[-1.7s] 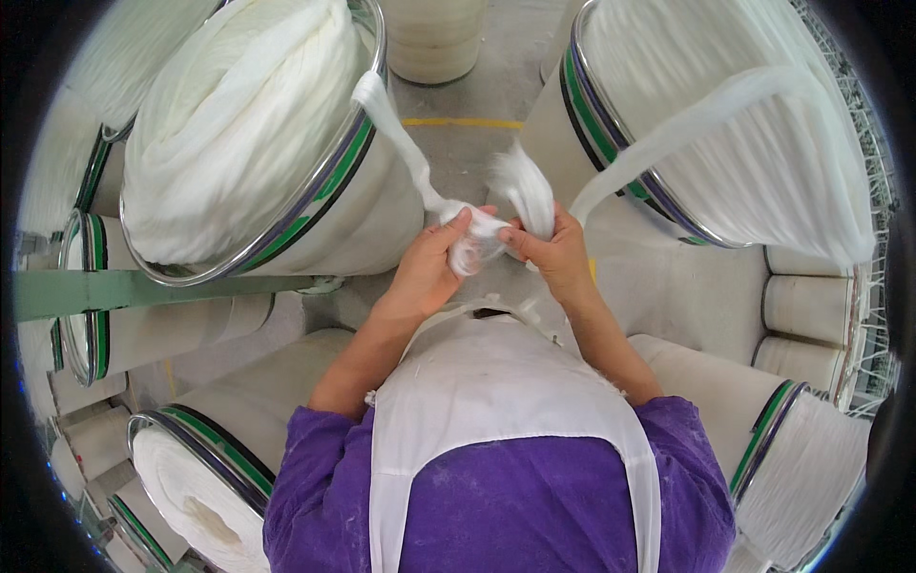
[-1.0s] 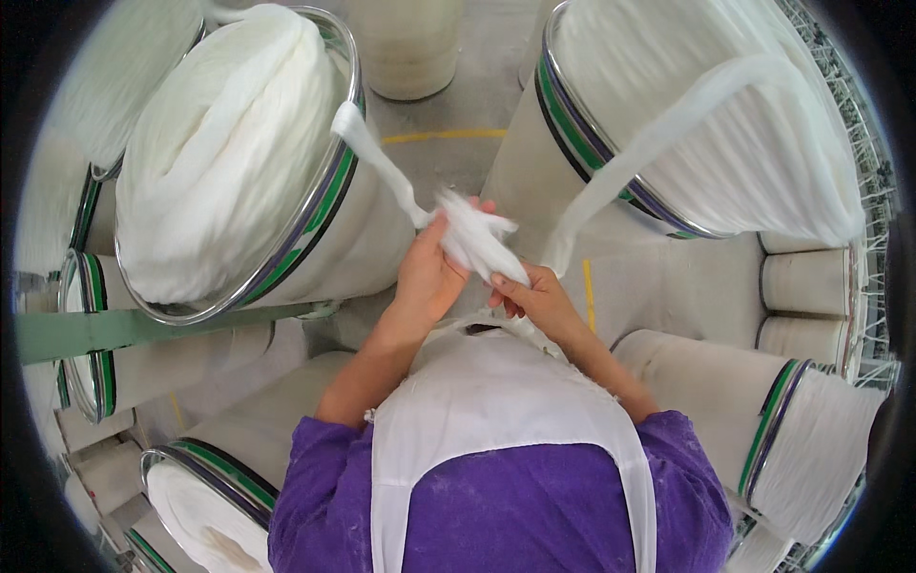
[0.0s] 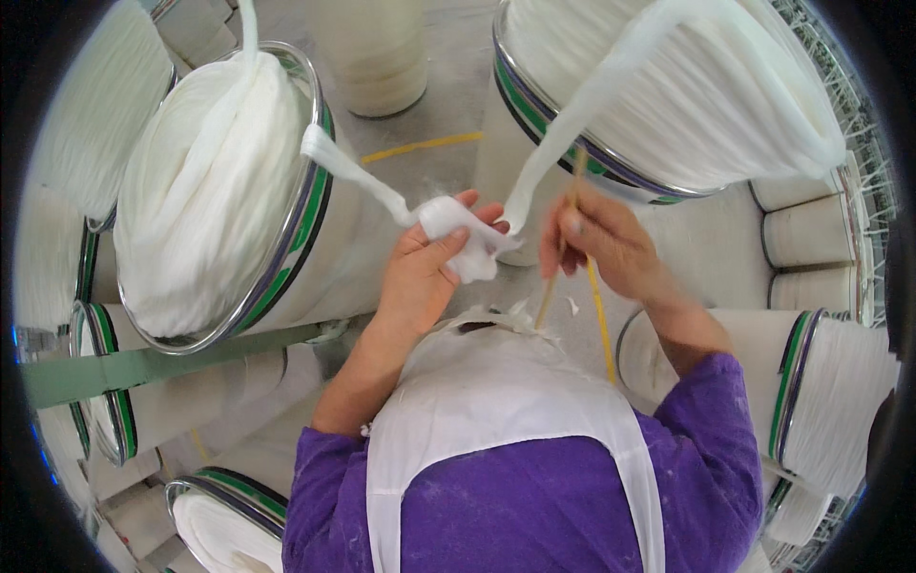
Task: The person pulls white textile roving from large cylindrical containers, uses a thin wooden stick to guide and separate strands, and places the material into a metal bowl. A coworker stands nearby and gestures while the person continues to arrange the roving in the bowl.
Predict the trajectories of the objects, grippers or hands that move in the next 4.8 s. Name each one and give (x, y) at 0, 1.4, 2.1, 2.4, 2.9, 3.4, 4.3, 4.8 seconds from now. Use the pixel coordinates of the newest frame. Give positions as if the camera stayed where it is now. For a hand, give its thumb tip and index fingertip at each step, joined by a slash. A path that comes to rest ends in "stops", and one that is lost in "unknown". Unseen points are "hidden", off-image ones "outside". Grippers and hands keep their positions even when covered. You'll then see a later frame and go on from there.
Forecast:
thin wooden stick: (561, 236) (422, 154) (405, 162) (392, 151) hidden hidden hidden hidden
large can heaped with white roving: (773, 390) (773, 390) (773, 390) (773, 390) (773, 390) (773, 390) (765, 380) (734, 402)
short white roving tail: (365, 179) (368, 178) (353, 176) (354, 174) (325, 184) (316, 197) (373, 203) (373, 203)
long white roving strand: (580, 115) (603, 121) (588, 132) (586, 141) (560, 151) (534, 167) (530, 145) (530, 145)
left hand: (461, 232)/(473, 199) (487, 264)/(508, 254) (465, 255)/(484, 249) (459, 251)/(480, 252) (367, 239)/(391, 263) (322, 241)/(332, 228) (498, 428)/(497, 417) (489, 462)/(492, 448)
right hand: (557, 230)/(541, 251) (425, 220)/(434, 205) (407, 197)/(395, 197) (385, 190)/(394, 189) (410, 165)/(398, 166) (678, 306)/(661, 291) (789, 353)/(790, 350) (756, 425)/(764, 422)

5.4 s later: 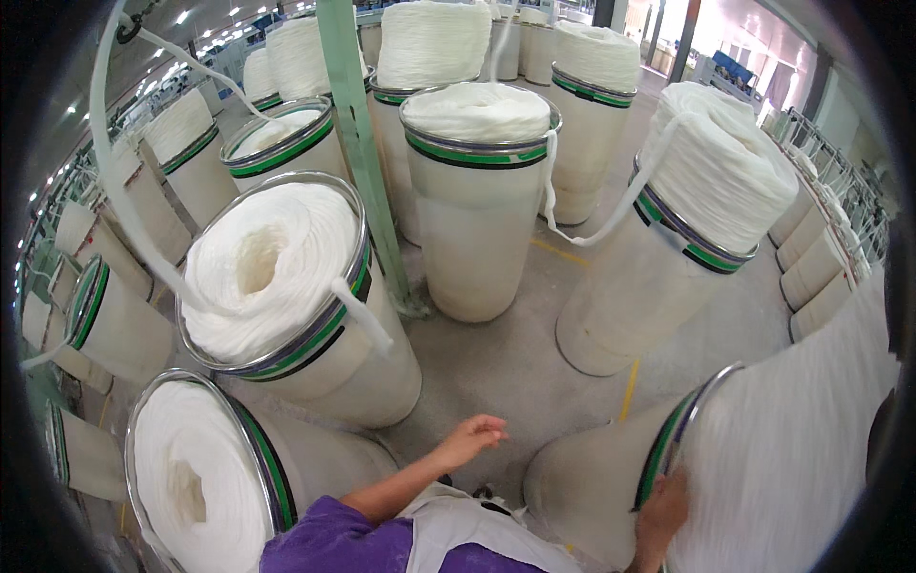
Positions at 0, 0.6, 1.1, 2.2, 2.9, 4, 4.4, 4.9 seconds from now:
thin wooden stick: hidden hidden (586, 539) hidden (312, 556) (458, 514) (427, 428) (458, 487)
large can heaped with white roving: (701, 473) (724, 432) (714, 441) (698, 441) (625, 447) stops
short white roving tail: (362, 315) (362, 315) (362, 315) (362, 315) hidden (381, 314) (373, 378) (356, 366)
long white roving strand: hidden hidden hidden (825, 142) (434, 317) (518, 425) stops
left hand: (497, 432)/(504, 424) (559, 431)/(580, 401) (761, 458)/(810, 380) (664, 486)/(681, 457) (316, 359)/(447, 385) (395, 322)/(403, 314) (369, 359)/(391, 356) (351, 357)/(378, 361)
right hand: (663, 480)/(677, 468) (559, 393)/(560, 381) (569, 548)/(569, 521) unknown

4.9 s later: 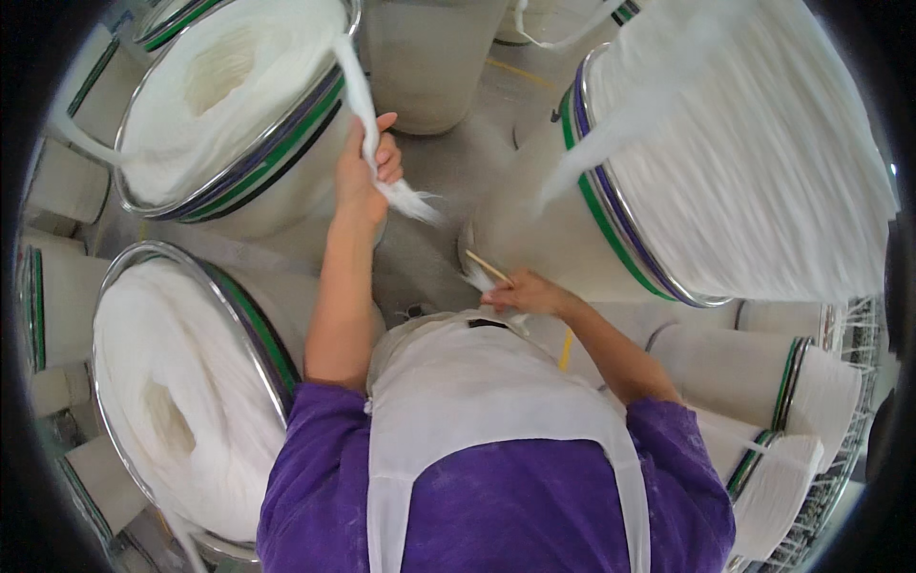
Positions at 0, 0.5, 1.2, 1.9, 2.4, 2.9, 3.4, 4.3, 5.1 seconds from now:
thin wooden stick: (491, 269) (518, 285) (553, 124) (540, 100) (526, 139) (554, 163) (557, 135) (560, 164) (540, 180)
short white roving tail: (369, 129) (386, 123) (392, 123) (406, 98) (405, 79) (404, 61) (398, 69) (390, 88) (375, 86)
long white roving strand: (623, 129) (623, 129) (642, 98) (658, 63) (658, 73) (656, 66) (643, 77) (634, 89) (627, 89)
left hand: (359, 124)/(394, 120) (418, 152)/(422, 147) (421, 158)/(439, 165) (447, 137)/(462, 134) (473, 120)/(477, 102) (464, 105)/(482, 87) (464, 95)/(474, 95) (449, 114)/(461, 95) (429, 92)/(441, 81)
right hand: (487, 299)/(490, 308) (533, 318)/(527, 293) (512, 127)/(513, 141) (484, 126)/(499, 119) (506, 157)/(506, 163) (550, 175)/(542, 156) (601, 168)/(574, 142) (584, 176)/(598, 175) (553, 199)/(566, 194)

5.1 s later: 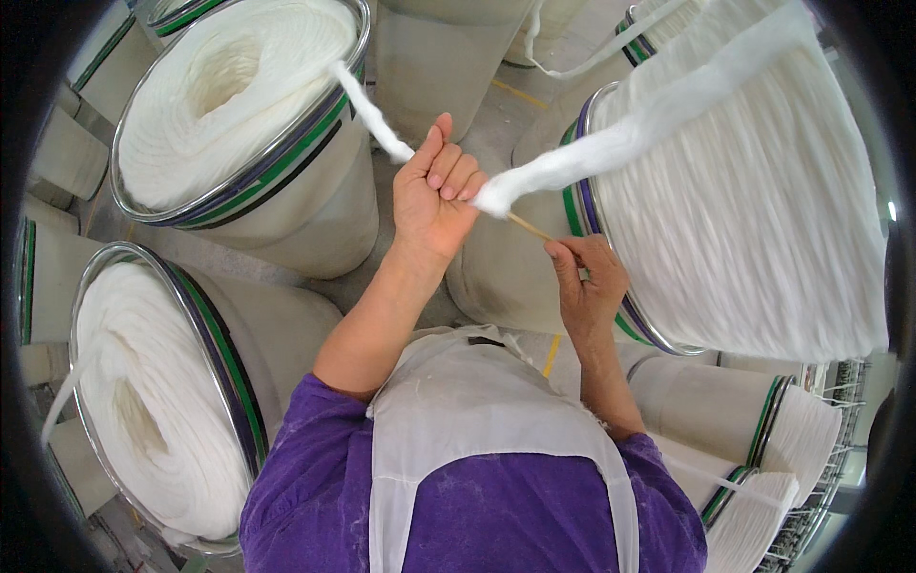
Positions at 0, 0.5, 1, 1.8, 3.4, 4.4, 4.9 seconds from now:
thin wooden stick: (532, 229) (554, 263) hidden hidden hidden hidden hidden
large can heaped with white roving: (733, 504) (733, 504) (733, 504) (733, 504) outside outside outside
short white roving tail: (375, 120) (375, 125) (370, 127) (394, 155) stops
long white roving strand: (630, 136) (632, 150) (631, 137) (574, 142) stops
left hand: (429, 130)/(443, 120) (418, 125)/(455, 132) (415, 135)/(447, 147) (378, 250)/(390, 246) (499, 483)/(505, 474) outside outside
right hand: (543, 249)/(556, 245) (570, 286)/(588, 280) (530, 305)/(537, 260) (689, 410)/(679, 407) (606, 547)/(616, 541) outside/(551, 572) outside

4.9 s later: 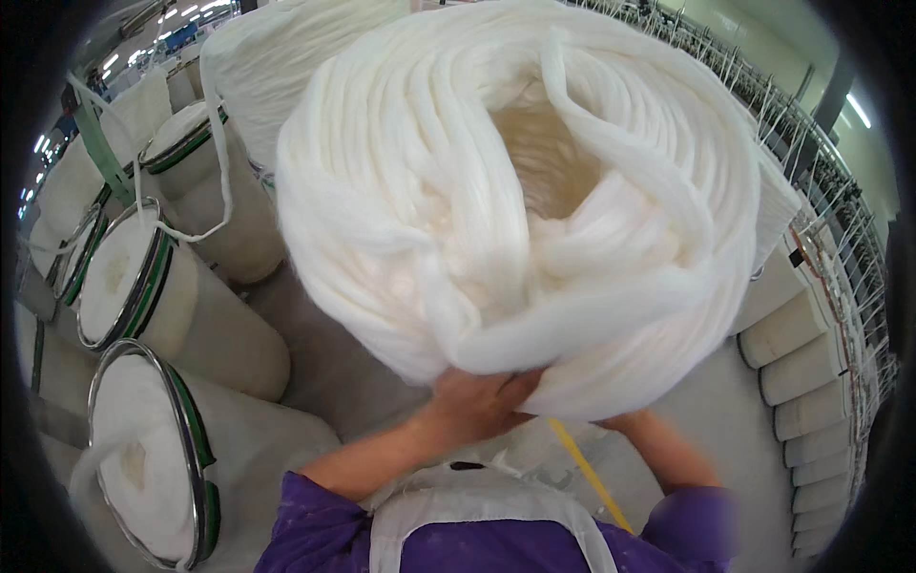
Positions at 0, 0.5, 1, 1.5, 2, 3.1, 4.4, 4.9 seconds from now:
large can heaped with white roving: (522, 244) (556, 305) (605, 348) (569, 330) (452, 473) stops
short white roving tail: (219, 563) (219, 563) (219, 563) (219, 563) (219, 563) (259, 563) (274, 563) (270, 559)
long white roving strand: (572, 318) (572, 318) (572, 318) (421, 222) (509, 358) stops
left hand: (532, 405)/(549, 352) (457, 367)/(448, 293) (308, 233)/(357, 249) (133, 409)/(169, 364) (273, 538)/(259, 532) (263, 565)/(271, 552) outside/(284, 556) (297, 567)/(298, 552)
right hand: (567, 398)/(559, 375) (463, 459)/(478, 445) (462, 509)/(464, 477) (464, 504)/(465, 476) (488, 533)/(469, 521) outside/(360, 572) (477, 533)/(480, 531) (471, 512)/(453, 497)

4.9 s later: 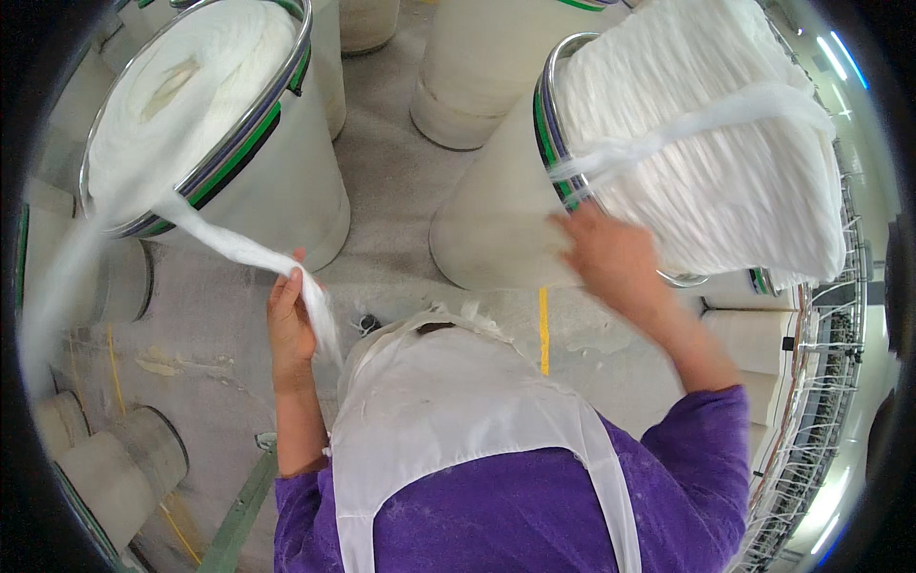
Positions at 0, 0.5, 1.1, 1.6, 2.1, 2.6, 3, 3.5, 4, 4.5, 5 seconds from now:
thin wooden stick: hidden (482, 154) (370, 196) (384, 78) hidden hidden hidden (425, 268) (429, 279) (440, 309) (449, 297)
short white roving tail: (258, 255) (256, 262) (254, 235) (250, 206) (255, 207) (259, 210) (260, 219) (273, 237) (281, 235) (277, 233) (265, 239)
long white roving strand: (673, 132) (661, 142) (568, 203) (520, 209) (515, 190) (543, 188) (545, 179) (559, 223) (569, 223) (568, 226) (578, 238)
left hand: (293, 270)/(302, 254) (288, 275)/(307, 266) (291, 237)/(314, 223) (295, 203)/(315, 203) (311, 205)/(338, 201) (299, 207)/(330, 191) (313, 221)/(334, 210) (345, 269)/(358, 267) (351, 266)/(362, 257) (339, 256)/(357, 248) (318, 257)/(335, 230)
right hand: (572, 251)/(564, 227) (486, 190)/(500, 183) (308, 181)/(325, 192) (291, 87)/(325, 86) (580, 158)/(523, 157) (487, 320)/(487, 308) (362, 239)/(369, 210) (375, 237)/(381, 246) (380, 260)/(386, 241) (393, 258)/(395, 250) (400, 280)/(413, 295)

